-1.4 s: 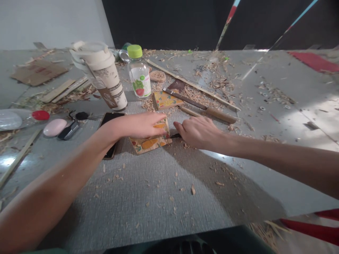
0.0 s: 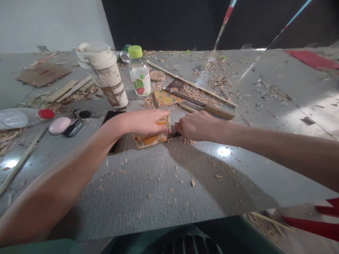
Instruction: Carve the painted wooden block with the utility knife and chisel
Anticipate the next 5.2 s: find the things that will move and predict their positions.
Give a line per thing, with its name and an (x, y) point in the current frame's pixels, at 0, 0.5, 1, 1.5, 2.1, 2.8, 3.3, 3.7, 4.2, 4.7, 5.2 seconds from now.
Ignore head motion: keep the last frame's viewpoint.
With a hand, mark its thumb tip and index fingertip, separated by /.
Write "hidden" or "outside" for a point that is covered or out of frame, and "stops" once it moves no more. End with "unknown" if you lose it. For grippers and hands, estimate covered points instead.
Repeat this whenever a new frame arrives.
right hand: (181, 138)/(179, 130) (180, 124)/(188, 133) (180, 126)/(186, 134) (180, 128)/(185, 135) (183, 129)/(184, 135) (181, 125)/(187, 133) (182, 125)/(187, 133) (180, 122)/(189, 135) (180, 126)/(186, 134) unknown

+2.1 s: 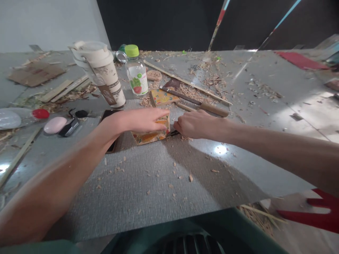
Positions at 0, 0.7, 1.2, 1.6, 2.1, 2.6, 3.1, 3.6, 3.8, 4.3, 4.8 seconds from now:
right hand: (180, 127)/(181, 133) (178, 123)/(184, 130) (179, 123)/(184, 131) (177, 120)/(186, 133) (178, 124)/(183, 132) unknown

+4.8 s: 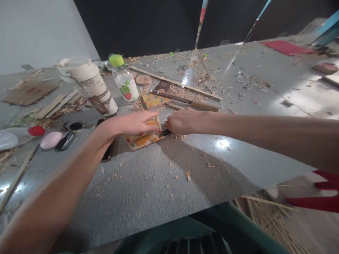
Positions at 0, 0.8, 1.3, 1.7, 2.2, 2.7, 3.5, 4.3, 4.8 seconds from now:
square painted wooden block with carved corn design: (144, 135) (143, 133) (140, 133) (141, 134) (141, 133) (145, 135) (155, 139) (155, 148) (152, 148)
black and yellow utility knife: (167, 132) (168, 133) (167, 131) (165, 131) (165, 131) (167, 133) (189, 123) stops
left hand: (161, 128)/(161, 123) (161, 127)/(157, 126) (156, 125)/(154, 122) (158, 126)/(152, 125) (160, 126)/(156, 124) unknown
right hand: (169, 128)/(174, 132) (171, 129)/(173, 134) (171, 134)/(170, 125) (169, 124)/(173, 130) (169, 135)/(167, 127) (171, 130)/(171, 131) (172, 129)/(175, 134) (177, 135)/(173, 136) (175, 129)/(180, 132)

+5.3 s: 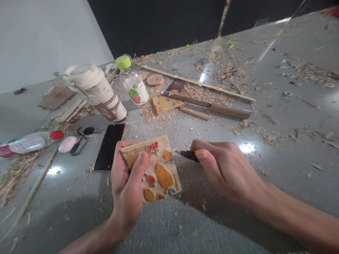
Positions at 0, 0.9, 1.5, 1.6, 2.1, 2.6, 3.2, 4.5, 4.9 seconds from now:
square painted wooden block with carved corn design: (152, 169) (161, 177) (155, 173) (156, 174) (160, 178) (158, 176) (156, 174) hidden (154, 175)
black and yellow utility knife: (193, 155) (193, 156) (193, 157) (193, 158) (189, 158) (197, 150) (193, 158) (194, 159) (192, 161)
left hand: (145, 148)/(136, 153) (155, 152)/(142, 158) (151, 153)/(140, 158) (151, 154)/(140, 158) (154, 160)/(139, 164) (152, 155)/(140, 160) (149, 160)/(140, 163) unknown
right hand: (191, 147)/(204, 167) (190, 157)/(202, 163) (192, 146)/(208, 166) (191, 147)/(207, 167) (189, 146)/(204, 167) (200, 138)/(208, 155) (193, 146)/(208, 165) (189, 145)/(208, 167) (188, 145)/(210, 172)

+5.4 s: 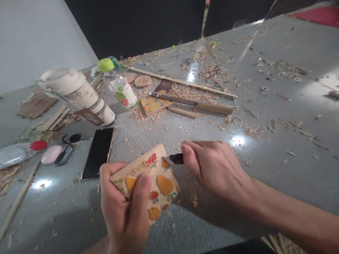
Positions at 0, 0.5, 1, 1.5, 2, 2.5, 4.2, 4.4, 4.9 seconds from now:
square painted wooden block with carved corn design: (148, 181) (141, 179) (145, 179) (148, 176) (149, 176) (147, 176) hidden (144, 174) (147, 170)
black and yellow utility knife: (180, 159) (185, 153) (180, 156) (185, 144) (180, 154) (180, 155) (184, 153) (181, 157) (177, 160)
left hand: (144, 170)/(130, 176) (130, 161)/(120, 166) (138, 160)/(128, 164) (146, 150)/(142, 148) (144, 151)/(140, 149) (143, 153)/(137, 157) unknown
right hand: (178, 145)/(193, 163) (184, 141)/(197, 161) (180, 144)/(195, 160) (183, 133)/(202, 151) (177, 143)/(198, 160) (177, 143)/(196, 160) (184, 140)/(201, 158) (178, 145)/(194, 161) (176, 150)/(193, 160)

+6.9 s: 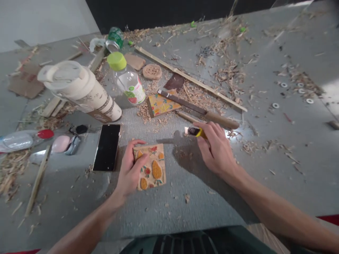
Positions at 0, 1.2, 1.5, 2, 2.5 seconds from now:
square painted wooden block with carved corn design: (150, 167) (119, 153) (122, 152) (124, 153) (110, 154)
black and yellow utility knife: (197, 132) (203, 170) (178, 195) (213, 162) (157, 137)
left hand: (147, 152)/(143, 146) (112, 144)/(102, 139) (117, 143)/(108, 138) (118, 143)/(110, 137) (99, 148)/(91, 141)
right hand: (198, 136)/(192, 128) (208, 177)/(206, 172) (186, 198)/(183, 195) (217, 166)/(215, 162) (155, 149)/(156, 138)

